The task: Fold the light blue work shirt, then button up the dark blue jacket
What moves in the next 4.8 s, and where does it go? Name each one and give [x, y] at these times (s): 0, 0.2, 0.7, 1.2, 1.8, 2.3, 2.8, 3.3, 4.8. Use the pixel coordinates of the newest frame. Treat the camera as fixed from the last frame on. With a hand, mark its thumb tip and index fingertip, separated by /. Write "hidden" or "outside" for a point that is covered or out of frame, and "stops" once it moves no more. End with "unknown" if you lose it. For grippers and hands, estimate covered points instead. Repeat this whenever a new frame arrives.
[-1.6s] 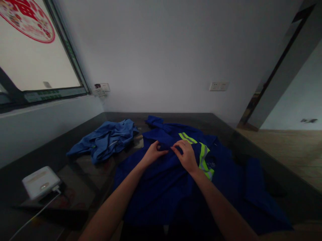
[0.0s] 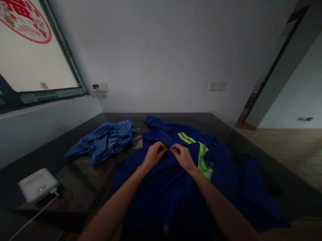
dark blue jacket with reflective stripes: [181, 175] [181, 175] [181, 176] [180, 176] [180, 176] [181, 170] [182, 167] [176, 170] hidden
left hand: [167, 149]/[166, 150] [166, 149]/[166, 150] [167, 147]/[166, 147] [168, 149]/[166, 143] [159, 140]/[163, 139] [158, 141]/[156, 129] [181, 150]/[178, 143] [152, 136]/[152, 138] unknown
right hand: [170, 149]/[170, 151] [170, 148]/[170, 152] [171, 147]/[171, 148] [171, 147]/[171, 148] [164, 155]/[165, 158] [172, 211]/[165, 177] [168, 191]/[163, 178] [208, 191]/[198, 176] unknown

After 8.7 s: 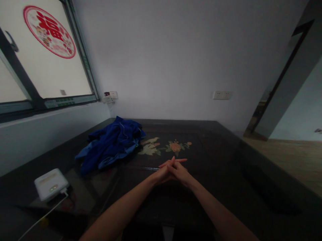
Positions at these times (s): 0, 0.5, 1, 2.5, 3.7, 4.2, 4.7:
right hand: [165, 164]/[160, 167] [159, 169]/[161, 169] [164, 166]/[162, 152] [164, 172]/[161, 154] unknown

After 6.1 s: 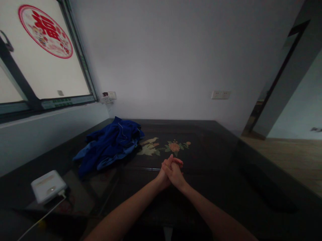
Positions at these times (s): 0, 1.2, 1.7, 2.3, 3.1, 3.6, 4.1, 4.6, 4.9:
left hand: [173, 155]/[180, 163] [185, 179]/[181, 160] unknown

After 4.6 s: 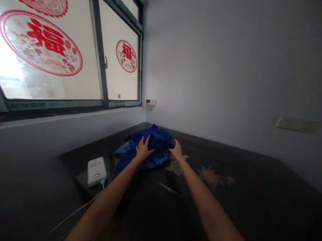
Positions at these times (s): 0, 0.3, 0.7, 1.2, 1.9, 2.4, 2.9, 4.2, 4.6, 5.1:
dark blue jacket with reflective stripes: [148, 144] [149, 143] [160, 135] [207, 148] [228, 203] [219, 202] [218, 204] [233, 226] [228, 217] [248, 193]
left hand: [154, 150]/[149, 137] [146, 141]/[148, 138] [159, 120]/[162, 117] [228, 125]/[236, 123] [207, 186]/[211, 178] [189, 194]/[188, 176] [196, 191]/[199, 191] outside outside [184, 139]/[186, 137]
right hand: [170, 150]/[173, 140] [168, 145]/[164, 142] [185, 131]/[182, 126] [282, 148]/[284, 134] [320, 231]/[311, 214] [303, 231]/[294, 213] unknown

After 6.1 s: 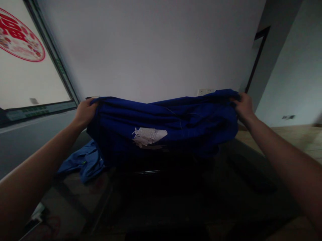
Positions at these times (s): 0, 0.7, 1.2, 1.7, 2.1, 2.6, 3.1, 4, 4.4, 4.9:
dark blue jacket with reflective stripes: [161, 127] [161, 152] [145, 149] [143, 161] [138, 160] [136, 165] [135, 168] [134, 145] [115, 134] [126, 141]
left hand: [100, 103]/[102, 104] [152, 142]/[158, 136] [173, 147]/[176, 145] [149, 154]/[156, 149] [152, 163]/[160, 155] [153, 180]/[160, 174] [176, 185]/[177, 163] [144, 83]/[145, 87] [109, 19]/[111, 29] [85, 50]/[88, 52]
right hand: [230, 99]/[233, 99] [188, 93]/[188, 92] [140, 110]/[137, 107] [183, 160]/[179, 148] [184, 133]/[179, 133] [136, 135]/[127, 136] [173, 129]/[169, 131] [161, 137]/[160, 123] [153, 145]/[149, 137] [182, 130]/[180, 130]

